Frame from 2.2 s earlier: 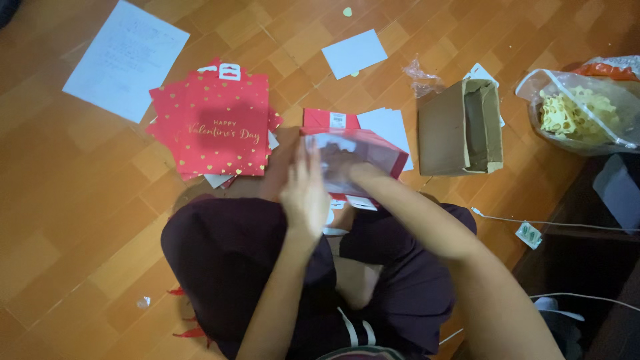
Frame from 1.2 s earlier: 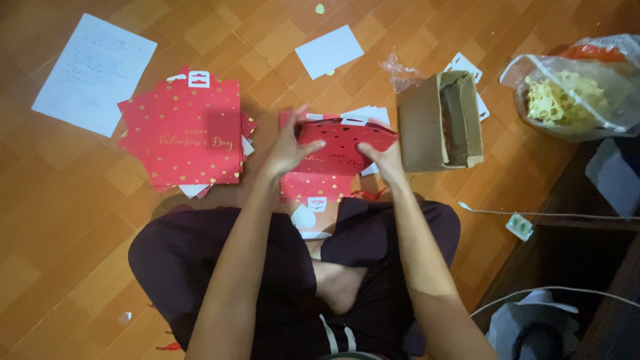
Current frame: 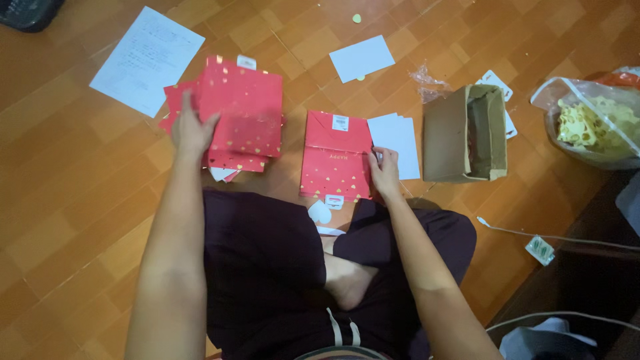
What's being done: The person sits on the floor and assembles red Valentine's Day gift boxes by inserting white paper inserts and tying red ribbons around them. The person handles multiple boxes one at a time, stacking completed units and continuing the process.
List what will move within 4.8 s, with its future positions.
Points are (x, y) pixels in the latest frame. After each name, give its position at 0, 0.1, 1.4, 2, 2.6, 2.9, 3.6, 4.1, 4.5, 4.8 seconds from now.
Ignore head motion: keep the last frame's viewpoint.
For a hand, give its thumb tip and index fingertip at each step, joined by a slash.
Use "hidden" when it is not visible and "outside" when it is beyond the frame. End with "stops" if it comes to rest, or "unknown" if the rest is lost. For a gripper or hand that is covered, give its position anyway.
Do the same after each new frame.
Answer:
red Valentine's gift bag: (337, 156) (337, 156) (340, 132) (380, 140) (356, 76) (337, 41) (341, 59) (404, 151) (383, 159) (372, 153)
white paper insert: (361, 59) (361, 59) (361, 59) (361, 59) (361, 59) (359, 58) (357, 59) (409, 153) (365, 157) (345, 154)
left hand: (219, 112)/(191, 87) (216, 124)/(185, 96) (346, 163)/(348, 152) (392, 182)/(393, 175) (364, 114)/(376, 98) (366, 114)/(374, 103) (364, 109)/(376, 96) (370, 128)/(387, 130) (334, 141)/(343, 130) (333, 150)/(356, 126)
right hand: (371, 155)/(375, 150) (369, 157)/(375, 150) (348, 176)/(348, 168) (369, 156)/(373, 154) (434, 55)/(422, 64) (366, 70)/(364, 47) (373, 57)/(376, 45) (437, 149)/(441, 138) (402, 182)/(396, 166) (351, 156)/(353, 152)

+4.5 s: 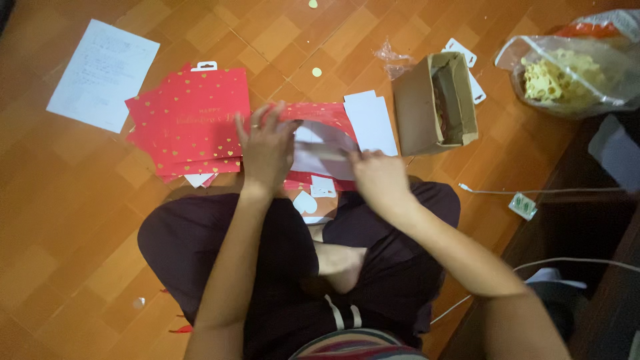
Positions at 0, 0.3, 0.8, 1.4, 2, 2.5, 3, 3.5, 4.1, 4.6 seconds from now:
red Valentine's gift bag: (318, 148) (328, 146) (334, 147) (327, 150) (330, 115) (317, 132) (236, 81) (196, 116) stops
red Valentine's gift bag: (288, 135) (288, 135) (288, 135) (288, 135) (288, 135) (288, 135) (288, 135) (288, 135) (320, 127) (325, 122)
white paper insert: (322, 148) (313, 147) (311, 140) hidden hidden hidden hidden hidden hidden hidden
left hand: (289, 137)/(295, 125) (291, 145)/(309, 119) (279, 139)/(300, 110) (289, 142)/(303, 122) (310, 132)/(291, 96) (306, 142)/(295, 132) (203, 96)/(195, 92) (288, 145)/(286, 128) (332, 177)/(331, 159) (330, 158)/(329, 156)
right hand: (362, 167)/(354, 152) (319, 148)/(321, 145) (311, 134)/(312, 122) (303, 146)/(296, 135) (359, 127)/(389, 75) (345, 138)/(348, 135) (338, 139)/(341, 120) (343, 142)/(341, 135) (348, 136)/(344, 133) (322, 172)/(323, 164)

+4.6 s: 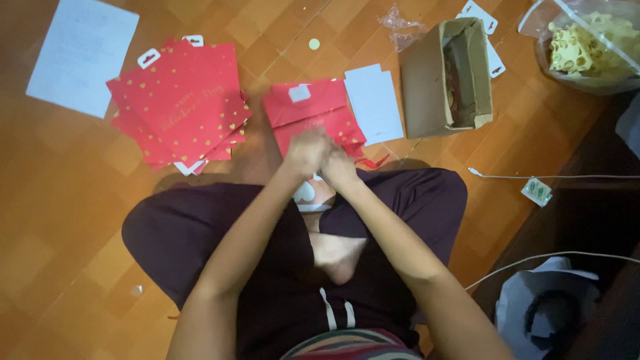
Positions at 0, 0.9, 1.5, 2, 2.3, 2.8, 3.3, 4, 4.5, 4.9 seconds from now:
red Valentine's gift bag: (314, 122) (350, 59) (345, 70) (338, 87) (334, 90) (322, 106) (305, 109) (311, 115) (313, 128) (328, 132)
white paper insert: (377, 107) (377, 107) (379, 103) (379, 106) (385, 78) (362, 81) (320, 110) (312, 118) stops
left hand: (327, 150)/(326, 148) (317, 103)/(319, 92) (296, 102)/(305, 82) (296, 106)/(290, 93) (290, 111)/(296, 99) (293, 118)/(285, 93) (280, 135)/(263, 90) (280, 152)/(263, 93) (287, 158)/(273, 98) (287, 158)/(282, 102)
right hand: (320, 163)/(321, 154) (393, 73)/(383, 88) (371, 111)/(401, 96) (378, 110)/(400, 91) (395, 87)/(406, 90) (405, 90)/(399, 81) (355, 116)/(352, 113) (309, 114)/(308, 105) (308, 148)/(291, 125) (321, 131)/(323, 120)

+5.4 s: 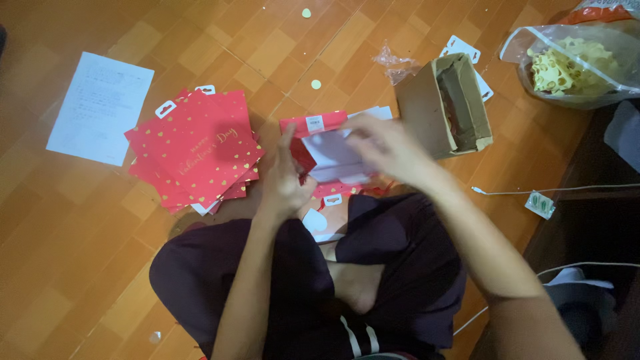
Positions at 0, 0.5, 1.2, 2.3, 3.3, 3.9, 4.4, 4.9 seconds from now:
red Valentine's gift bag: (330, 158) (329, 152) (316, 138) (200, 146) stops
red Valentine's gift bag: (313, 125) (313, 125) (313, 125) (313, 125) (320, 141) (347, 154) (328, 156) (337, 159)
left hand: (307, 178)/(288, 127) (317, 172)/(295, 128) (298, 165)/(290, 166) (320, 177)/(319, 167) (329, 170)/(327, 166) (385, 210)/(408, 181) (312, 145)/(312, 143) (309, 149)/(318, 147)
right hand: (362, 150)/(357, 136) (364, 157)/(378, 110) (351, 162)/(355, 146) (357, 153)/(358, 146) (335, 178)/(337, 176) (325, 174)/(327, 170) (376, 146)/(376, 149) (371, 153)/(404, 135)

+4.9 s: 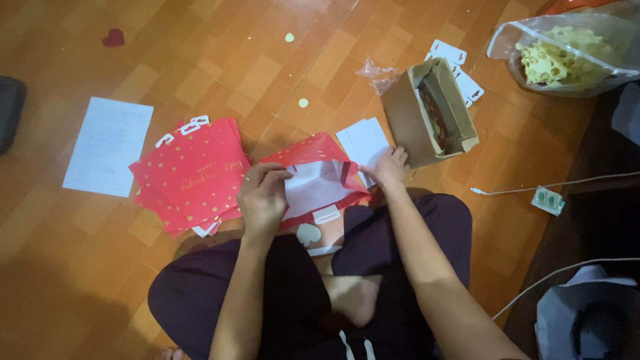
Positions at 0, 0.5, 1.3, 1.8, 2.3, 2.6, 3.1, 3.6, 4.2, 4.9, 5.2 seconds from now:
red Valentine's gift bag: (312, 182) (314, 175) (243, 260) (191, 250) (227, 237) (199, 242) (246, 234) (187, 314) (312, 208) (297, 194) (298, 183)
white paper insert: (367, 150) (362, 150) (309, 171) (298, 180) (303, 191) (306, 196) (315, 168) hidden hidden hidden hidden
left hand: (278, 177)/(285, 174) (273, 177)/(280, 175) (279, 180)/(278, 162) (274, 216)/(290, 166) (274, 216)/(281, 169) (272, 209)/(274, 160) (279, 203)/(285, 164) (286, 181)/(260, 154) (310, 191)/(271, 147) (297, 194)/(292, 183) (299, 177)/(283, 168)
right hand: (359, 169)/(390, 148) (370, 156)/(387, 145) (340, 178)/(337, 175) (337, 172)/(337, 170) (312, 168)/(313, 166) (314, 185)/(304, 169) (309, 189)/(308, 180) (343, 173)/(335, 149) (360, 171)/(376, 120) (342, 185)/(346, 182) (349, 171)/(352, 168)

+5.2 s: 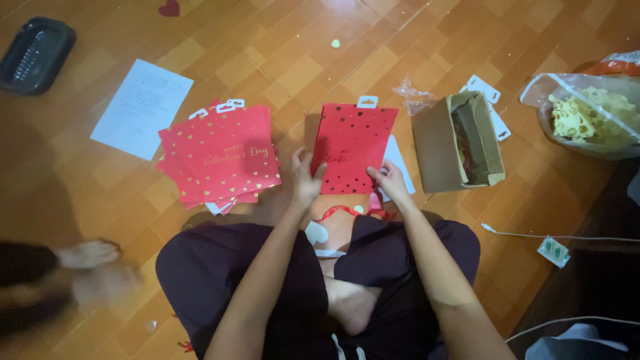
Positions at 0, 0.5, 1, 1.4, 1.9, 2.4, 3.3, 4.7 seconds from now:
red Valentine's gift bag: (352, 148) (309, 138) (235, 151) (239, 154) (273, 158) hidden hidden hidden
stack of red Valentine's gift bags: (220, 159) (220, 159) (228, 155) (232, 157) (274, 161) (340, 161) (338, 168) (332, 157)
left hand: (325, 165)/(311, 153) (283, 153)/(264, 129) (205, 154)/(155, 154) (213, 155)/(168, 171) (250, 152)/(244, 159) (315, 176)/(305, 146) (305, 171)/(304, 148) (306, 159)/(302, 143)
right hand: (370, 171)/(373, 169) (339, 160)/(344, 144) (263, 148)/(273, 124) (254, 145)/(266, 128) (297, 156)/(299, 157) (363, 181)/(363, 169) (362, 178)/(363, 167) (361, 157)/(374, 142)

